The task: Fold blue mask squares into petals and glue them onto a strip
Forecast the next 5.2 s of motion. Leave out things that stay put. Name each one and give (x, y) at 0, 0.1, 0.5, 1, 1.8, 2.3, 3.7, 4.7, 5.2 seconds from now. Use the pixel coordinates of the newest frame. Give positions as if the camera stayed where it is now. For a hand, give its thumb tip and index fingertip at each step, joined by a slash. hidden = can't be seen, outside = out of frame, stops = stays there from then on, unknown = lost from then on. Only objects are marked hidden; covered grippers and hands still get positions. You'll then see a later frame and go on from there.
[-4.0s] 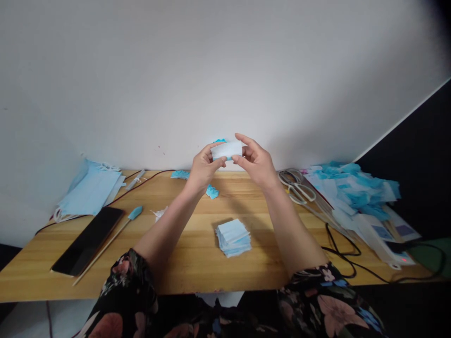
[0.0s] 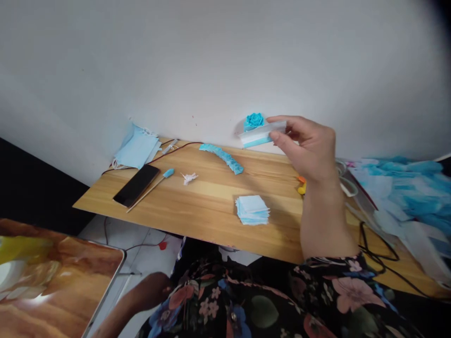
blue and white mask square: (261, 135) (261, 135) (270, 125) (275, 117) (274, 125) (274, 125) (270, 117) (271, 117) (276, 130)
right hand: (270, 134)/(264, 121) (269, 133)/(264, 120) (279, 125)/(275, 112) (291, 112)/(279, 114) (295, 133)/(300, 110) (292, 125)/(290, 125) (291, 117)/(287, 97) (282, 125)/(282, 104) (284, 130)/(285, 115)

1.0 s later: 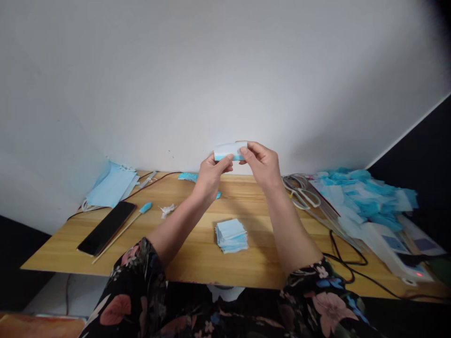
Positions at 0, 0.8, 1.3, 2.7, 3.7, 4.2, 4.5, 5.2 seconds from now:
blue and white mask square: (230, 151) (229, 158) (229, 157) (227, 151) (228, 150) (233, 161) (233, 166) (233, 158)
left hand: (237, 153)/(228, 161) (226, 153)/(227, 155) (233, 157)/(229, 161) (226, 152)/(220, 167) (229, 153)/(223, 165) (229, 157)/(231, 158) (231, 161)/(235, 157) (232, 159)/(230, 160)
right hand: (239, 148)/(234, 148) (244, 163)/(242, 148) (241, 158)/(240, 157) (240, 151)/(238, 135) (237, 156)/(236, 140) (239, 160)/(237, 149) (245, 160)/(241, 159) (239, 158)/(237, 147)

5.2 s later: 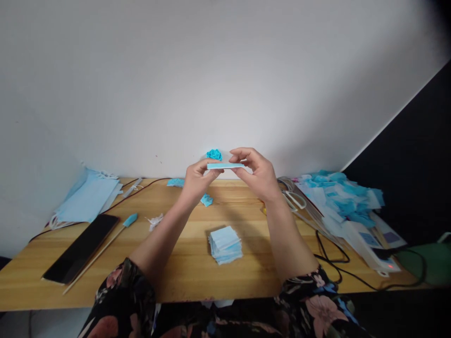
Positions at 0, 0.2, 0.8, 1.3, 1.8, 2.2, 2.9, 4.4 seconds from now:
blue and white mask square: (225, 166) (224, 165) (224, 162) (223, 161) (227, 158) (223, 160) (227, 167) (218, 159)
left hand: (225, 167)/(222, 168) (223, 163)/(219, 173) (223, 162)/(217, 176) (221, 161)/(215, 175) (217, 158)/(218, 169) (226, 164)/(221, 172) (230, 171)/(223, 181) (217, 161)/(213, 176)
right hand: (231, 166)/(229, 155) (231, 167)/(226, 153) (231, 161)/(226, 152) (225, 168)/(226, 143) (228, 166)/(233, 135) (227, 167)/(230, 136) (230, 162)/(224, 159) (239, 152)/(231, 161)

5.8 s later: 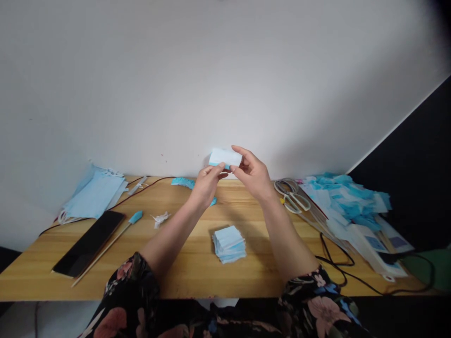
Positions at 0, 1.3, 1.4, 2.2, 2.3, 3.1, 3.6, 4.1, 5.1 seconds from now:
blue and white mask square: (225, 159) (231, 167) (225, 162) (226, 162) (231, 165) (232, 178) (208, 190) (206, 196) (206, 194)
yellow hot glue gun: (283, 198) (283, 198) (283, 198) (283, 198) (283, 198) (283, 198) (283, 198) (266, 205) (241, 181)
left hand: (227, 161)/(222, 173) (233, 168)/(230, 179) (228, 163)/(223, 175) (228, 162)/(224, 174) (232, 166)/(226, 178) (232, 180)/(228, 187) (209, 192)/(206, 197) (205, 196)/(202, 202) (205, 193)/(205, 199)
right hand: (230, 167)/(229, 147) (246, 153)/(241, 145) (246, 153)/(240, 146) (242, 165)/(241, 152) (237, 172)/(237, 156) (259, 191)/(258, 175) (277, 210)/(278, 206) (271, 211)/(276, 203) (249, 187)/(246, 183)

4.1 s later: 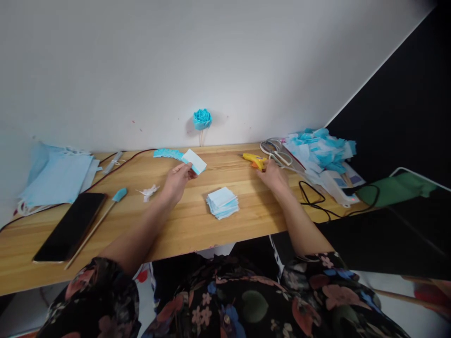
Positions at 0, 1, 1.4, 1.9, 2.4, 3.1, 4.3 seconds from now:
blue and white mask square: (195, 162) (194, 160) (193, 160) (200, 163) (203, 164) stops
yellow hot glue gun: (256, 161) (232, 134) (244, 152) (239, 157) stops
left hand: (194, 162)/(192, 169) (193, 160)/(194, 166) (191, 159)/(193, 166) (199, 163)/(202, 167) (202, 166)/(205, 171) (206, 169)/(208, 175) (205, 171)/(201, 178)
right hand: (259, 170)/(263, 163) (239, 147)/(235, 144) (247, 156)/(248, 161) (218, 169)/(207, 161) (210, 173)/(205, 178) (210, 172)/(210, 172) (209, 172)/(208, 158)

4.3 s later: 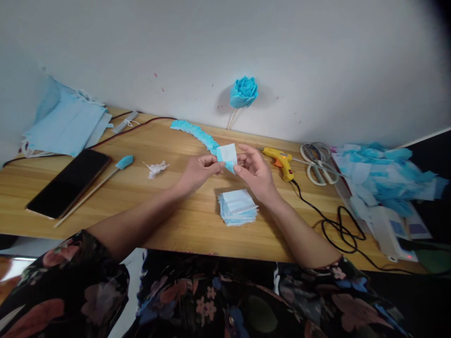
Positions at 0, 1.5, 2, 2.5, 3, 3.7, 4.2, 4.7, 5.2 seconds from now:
blue and white mask square: (227, 156) (232, 161) (229, 164) (231, 167) (227, 156) (229, 156) (229, 155) (236, 168) (232, 172)
right hand: (232, 167)/(236, 147) (229, 162)/(227, 143) (228, 162)/(225, 160) (236, 160)/(230, 149) (244, 157)/(241, 148) (230, 166)/(238, 173) (230, 165)/(236, 170) (231, 167)/(230, 144) (234, 165)/(229, 166)

